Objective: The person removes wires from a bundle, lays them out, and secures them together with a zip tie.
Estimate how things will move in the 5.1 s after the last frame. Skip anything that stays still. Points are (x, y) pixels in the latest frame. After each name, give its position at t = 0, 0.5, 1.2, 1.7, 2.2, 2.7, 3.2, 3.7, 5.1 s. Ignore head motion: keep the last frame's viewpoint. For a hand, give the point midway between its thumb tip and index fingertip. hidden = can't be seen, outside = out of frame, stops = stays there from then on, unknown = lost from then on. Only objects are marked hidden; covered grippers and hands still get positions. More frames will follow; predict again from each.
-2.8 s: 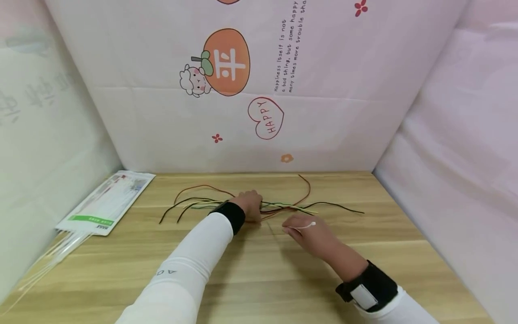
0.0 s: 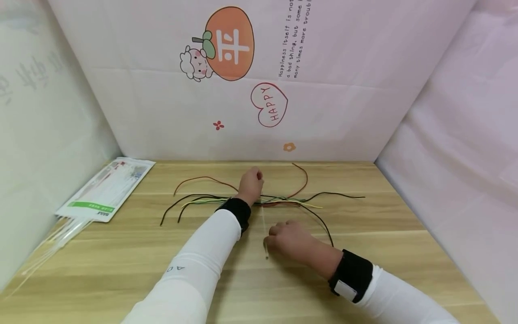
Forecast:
white zip tie: (264, 220) (263, 211) (275, 208) (274, 207) (275, 209) (277, 207) (279, 209) (277, 206) (273, 201)
left hand: (267, 180) (269, 181) (275, 183) (276, 184) (278, 183) (280, 185) (281, 188) (285, 192) (276, 196)
right hand: (276, 244) (270, 232) (277, 188) (276, 187) (277, 188) (279, 183) (284, 188) (290, 189) (282, 193)

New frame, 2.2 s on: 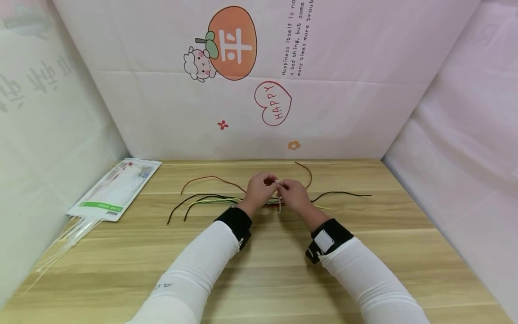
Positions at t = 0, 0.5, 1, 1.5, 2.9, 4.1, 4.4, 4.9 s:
white zip tie: (280, 208) (282, 206) (284, 207) (282, 204) (278, 200) (285, 201) (284, 206) (281, 193)
left hand: (283, 182) (285, 184) (285, 187) (290, 191) (281, 195) (283, 197) (280, 199) (282, 201)
right hand: (282, 186) (284, 182) (289, 187) (295, 188) (287, 192) (286, 198) (285, 203) (288, 189)

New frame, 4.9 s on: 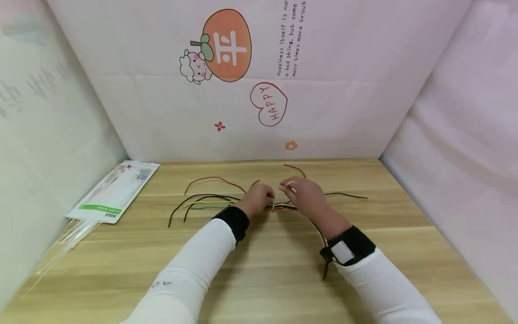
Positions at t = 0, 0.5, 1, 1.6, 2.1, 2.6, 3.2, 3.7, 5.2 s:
white zip tie: (278, 193) (278, 199) (276, 217) (265, 235) (273, 215) (281, 230) (284, 232) stops
left hand: (279, 201) (277, 202) (272, 206) (271, 209) (270, 208) (263, 209) (245, 213) (232, 213) unknown
right hand: (285, 189) (280, 198) (282, 222) (280, 205) (275, 210) stops

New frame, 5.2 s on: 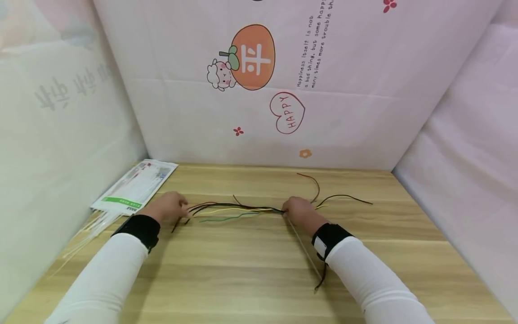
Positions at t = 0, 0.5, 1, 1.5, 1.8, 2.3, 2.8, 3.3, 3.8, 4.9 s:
white zip tie: (299, 239) (297, 236) (289, 228) (289, 238) (284, 236) (284, 238) (280, 238) (275, 236) (281, 237) (277, 240)
bundle of colored wires: (275, 211) (279, 211) (280, 212) (281, 209) (279, 208) (279, 205) (281, 201) stops
right hand: (289, 215) (289, 217) (288, 216) (292, 209) (292, 216) (294, 211) (294, 206) (298, 202) (300, 202) (276, 215)

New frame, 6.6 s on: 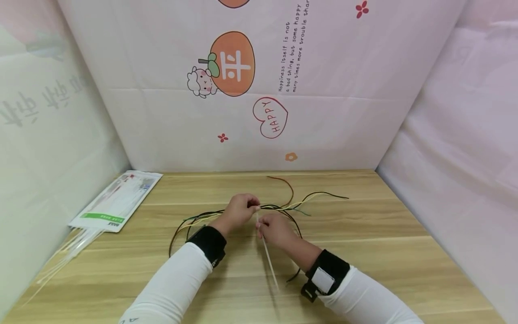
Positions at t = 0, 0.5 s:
white zip tie: (266, 248) (251, 257)
right hand: (262, 229) (274, 214)

